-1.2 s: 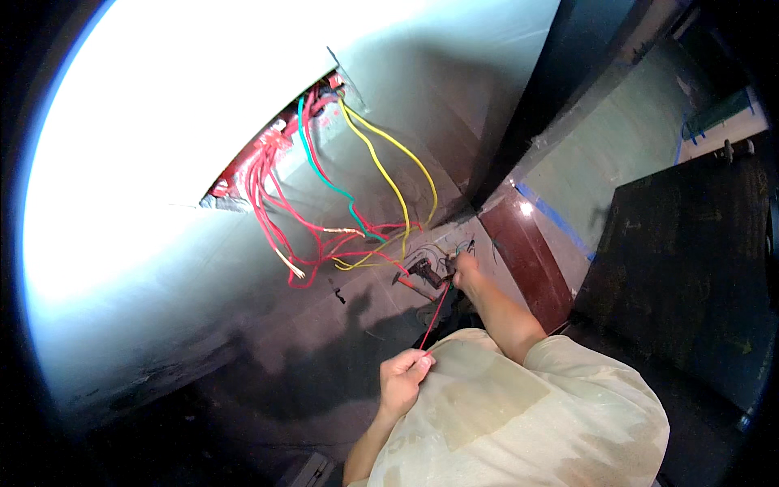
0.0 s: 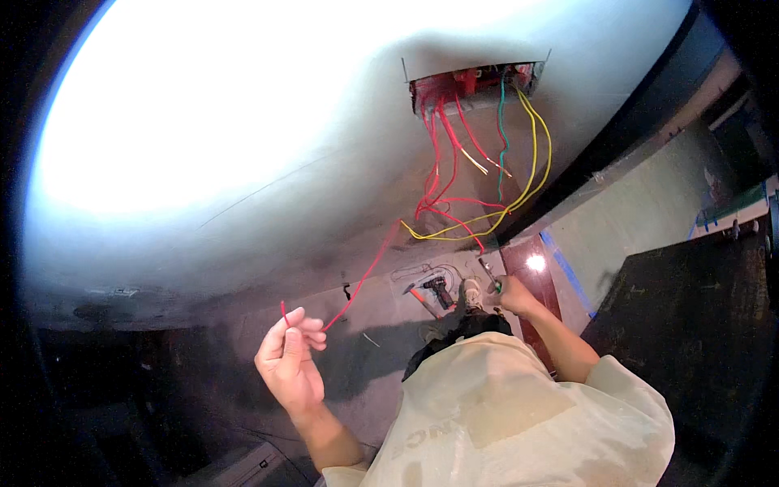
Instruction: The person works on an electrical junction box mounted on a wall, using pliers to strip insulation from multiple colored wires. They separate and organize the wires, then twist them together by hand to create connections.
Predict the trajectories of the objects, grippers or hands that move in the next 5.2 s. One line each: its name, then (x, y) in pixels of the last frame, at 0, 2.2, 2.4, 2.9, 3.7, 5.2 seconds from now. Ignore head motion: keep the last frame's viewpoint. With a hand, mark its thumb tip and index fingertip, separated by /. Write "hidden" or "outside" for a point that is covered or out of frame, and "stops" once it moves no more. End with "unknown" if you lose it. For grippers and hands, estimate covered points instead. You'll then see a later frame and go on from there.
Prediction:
pliers: (492, 278) (533, 321) (520, 307) hidden hidden hidden
length of red wire: (363, 279) (403, 264) (489, 296) (463, 240) (483, 226) (518, 195)
bunch of red wires with stripped ends: (453, 138) (453, 138) (453, 138) (453, 138) (453, 138) (489, 125)
left hand: (295, 329)/(298, 311) (390, 314)/(392, 308) (414, 291)/(417, 288) (395, 292)/(391, 281) (416, 162)/(413, 151) (475, 213)/(481, 173)
right hand: (485, 292)/(491, 293) (537, 326)/(522, 318) (526, 319)/(511, 309) (512, 308)/(503, 293) (502, 151)/(500, 130) (505, 155)/(483, 134)

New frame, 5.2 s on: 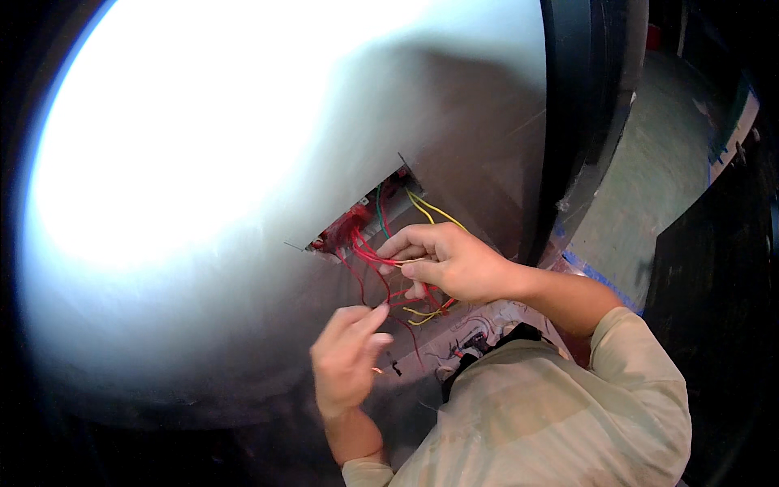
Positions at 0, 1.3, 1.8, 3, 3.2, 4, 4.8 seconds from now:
length of red wire: (432, 300) (431, 288) (421, 297) (449, 283) (454, 280) (440, 295) (507, 202)
bunch of red wires with stripped ends: (375, 257) (373, 262) (389, 259) (388, 248) (389, 246) (400, 249) (396, 225)
left hand: (390, 336)/(380, 304) (369, 280)/(369, 265) (376, 267)/(386, 250) (381, 252)/(384, 244) (383, 252)/(387, 242) (384, 254)/(393, 244) (384, 231)/(387, 224)
right hand: (403, 272)/(383, 258) (411, 293)/(398, 258) (410, 260)/(406, 255) (399, 253)/(409, 244) (396, 249)/(406, 242) (418, 251)/(412, 225) (440, 226)/(441, 217)

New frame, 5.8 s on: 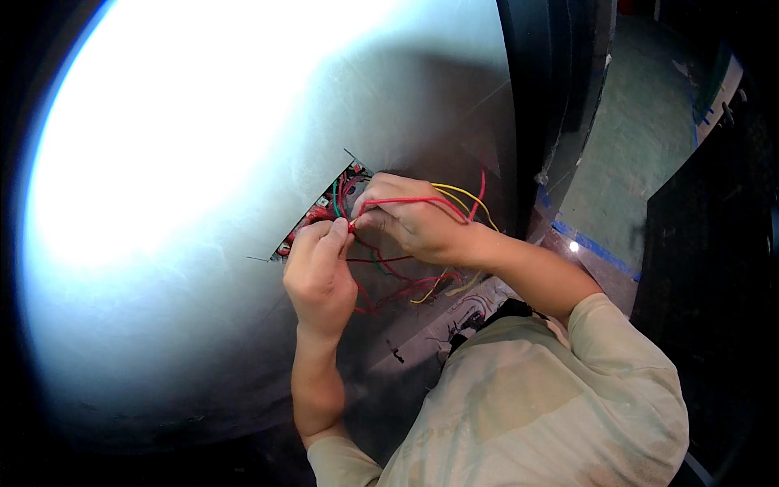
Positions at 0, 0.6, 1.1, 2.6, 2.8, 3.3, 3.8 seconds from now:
length of red wire: (432, 200) (427, 205) (425, 205) (423, 200) (426, 201) (420, 182) (424, 176)
bunch of red wires with stripped ends: (351, 226) (340, 225) (336, 225) (330, 223) (334, 215) (353, 206) (349, 206)
left hand: (344, 236)/(344, 220) (337, 230)/(333, 219) (335, 233)/(332, 221) (324, 229)/(323, 212) (328, 221)/(328, 208) (347, 211)/(348, 197) (342, 217)/(342, 202)
right hand: (364, 222)/(362, 214) (362, 230)/(358, 221) (363, 224)/(363, 219) (358, 226)/(358, 219) (361, 221)/(360, 215) (367, 216)/(376, 213) (356, 208)/(365, 213)

